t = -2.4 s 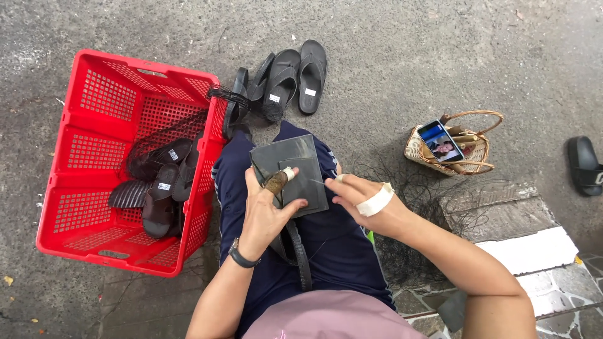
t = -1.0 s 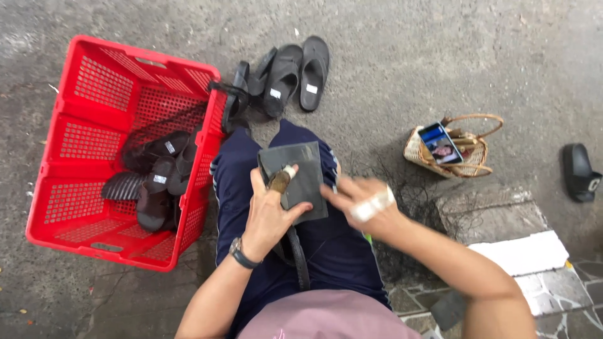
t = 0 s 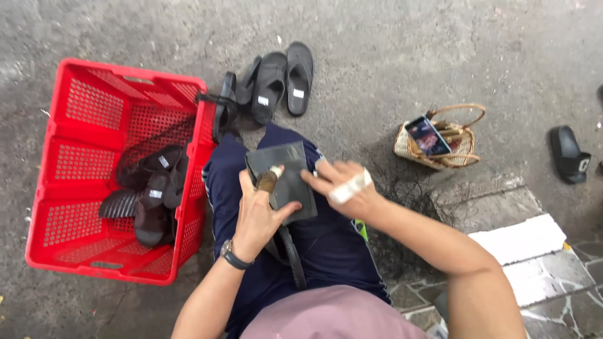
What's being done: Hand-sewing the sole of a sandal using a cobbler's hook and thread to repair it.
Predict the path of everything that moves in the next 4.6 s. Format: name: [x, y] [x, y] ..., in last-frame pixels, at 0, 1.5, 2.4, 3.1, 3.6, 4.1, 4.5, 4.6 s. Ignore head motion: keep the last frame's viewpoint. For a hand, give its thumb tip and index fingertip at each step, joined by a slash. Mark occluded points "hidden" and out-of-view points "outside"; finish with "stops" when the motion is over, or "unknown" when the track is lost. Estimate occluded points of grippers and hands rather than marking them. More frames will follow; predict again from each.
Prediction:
wooden-handled cobbler's hook: [325, 177] [324, 172] [333, 193] [334, 193] [332, 195] [324, 175] [334, 196] [332, 190]
right hand: [322, 179]/[305, 175] [315, 176]/[302, 168] [324, 197]/[309, 192] [327, 195]/[313, 190] [324, 199]/[309, 193] [322, 180]/[307, 172] [327, 193]/[309, 187] [325, 192]/[309, 185]

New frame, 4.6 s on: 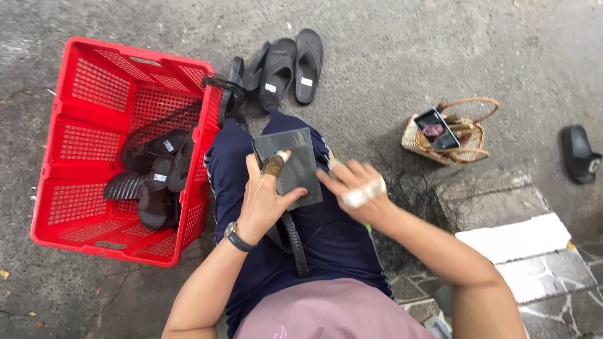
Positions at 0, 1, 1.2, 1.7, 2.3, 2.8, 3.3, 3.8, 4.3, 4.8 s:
wooden-handled cobbler's hook: [339, 177] [332, 163] [339, 181] [338, 189] [336, 175] [338, 181] [338, 178] [335, 162] [342, 180] [339, 164]
right hand: [332, 179]/[316, 172] [324, 167]/[312, 158] [329, 185]/[313, 177] [326, 197]/[317, 180] [323, 179]/[314, 170] [325, 186]/[317, 179] [325, 182]/[317, 176] [320, 167]/[313, 160] [327, 186]/[319, 180] [327, 171]/[314, 159]

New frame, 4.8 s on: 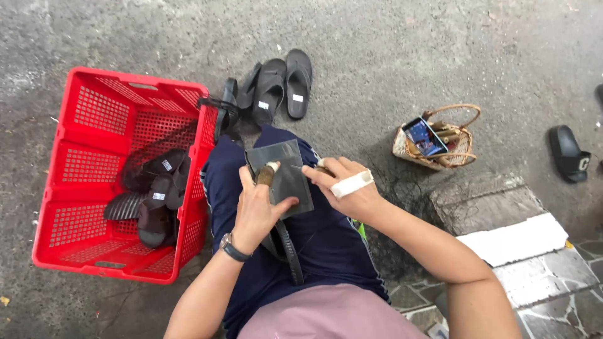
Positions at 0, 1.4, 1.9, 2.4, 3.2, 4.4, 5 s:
dark grey square sharpening pad: [279, 179] [153, 224] hidden hidden hidden hidden hidden
wooden-handled cobbler's hook: [326, 171] [362, 204] [358, 203] [392, 194] [318, 253] [326, 251] [331, 255]
black thong sandal: [286, 250] [286, 250] [286, 250] [286, 250] [286, 250] [276, 223] [272, 223]
left hand: [297, 201]/[277, 163] [177, 220]/[166, 196] unknown
right hand: [316, 180]/[303, 168] [353, 205]/[355, 203] [346, 204]/[347, 206] [385, 198]/[383, 189] [309, 256]/[299, 249] [324, 256]/[311, 247] [336, 262]/[310, 250]

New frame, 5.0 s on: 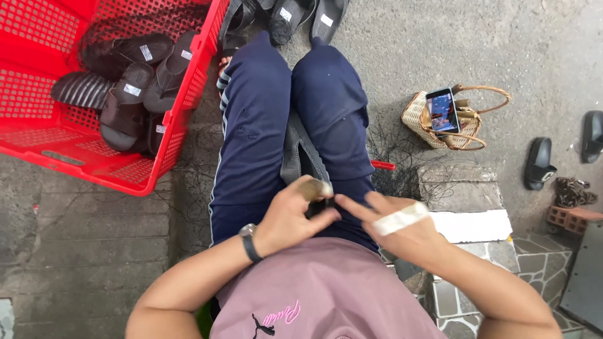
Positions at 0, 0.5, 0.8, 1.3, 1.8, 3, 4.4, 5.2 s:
wooden-handled cobbler's hook: [363, 210] [544, 223] [368, 204] [399, 190] [313, 193] [307, 204] [313, 205] [530, 204]
black thong sandal: [305, 160] [301, 163] [306, 164] [308, 174] [291, 163] [284, 169] stops
left hand: [340, 211]/[333, 195] [331, 219]/[331, 192] [334, 224]/[328, 176] [276, 178]/[270, 179] [291, 216]/[279, 162] [276, 221]/[273, 172] [303, 224]/[289, 192] [280, 211]/[285, 182]
right hand: [365, 217]/[341, 200] outside/[575, 221] [363, 212]/[362, 175] [414, 191]/[399, 177] [312, 197]/[295, 189] [290, 209]/[271, 195] [311, 213]/[288, 201] [584, 193]/[572, 193]

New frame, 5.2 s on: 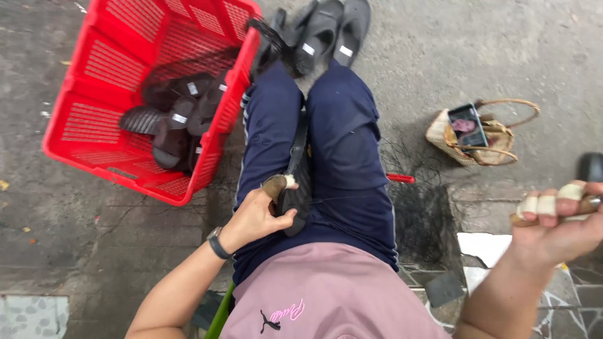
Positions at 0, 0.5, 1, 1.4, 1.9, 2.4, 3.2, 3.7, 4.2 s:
wooden-handled cobbler's hook: [558, 211] [354, 218] [515, 212] [360, 208] [376, 205] [370, 208] [381, 231] stops
black thong sandal: [299, 174] [306, 172] [307, 173] [312, 167] [311, 157] [304, 158] [324, 189] stops
left hand: [291, 213]/[296, 186] [306, 211]/[310, 181] [323, 219]/[314, 174] [337, 219]/[320, 175] [345, 219]/[339, 179] [346, 220]/[342, 185] [259, 71]/[255, 68] unknown
right hand: outside/[591, 192] [338, 218]/[337, 184] [533, 206]/[520, 191] [347, 211]/[334, 199] [364, 207]/[350, 198] [362, 210]/[343, 199] [354, 150]/[358, 130] [366, 126]/[371, 109] [361, 128]/[368, 109]

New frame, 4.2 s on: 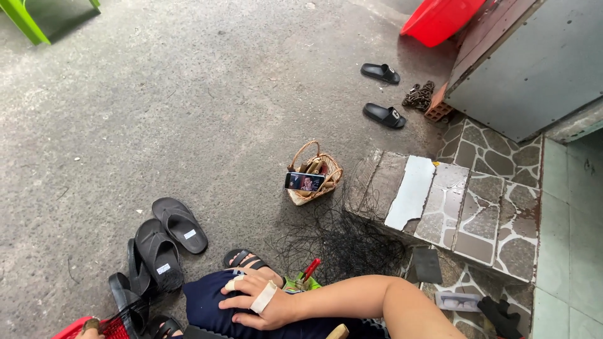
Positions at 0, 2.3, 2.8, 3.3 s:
wooden-handled cobbler's hook: [337, 332] [337, 332] outside outside
left hand: [104, 329]/[98, 324] outside outside outside
right hand: [233, 318]/[221, 305] outside outside outside

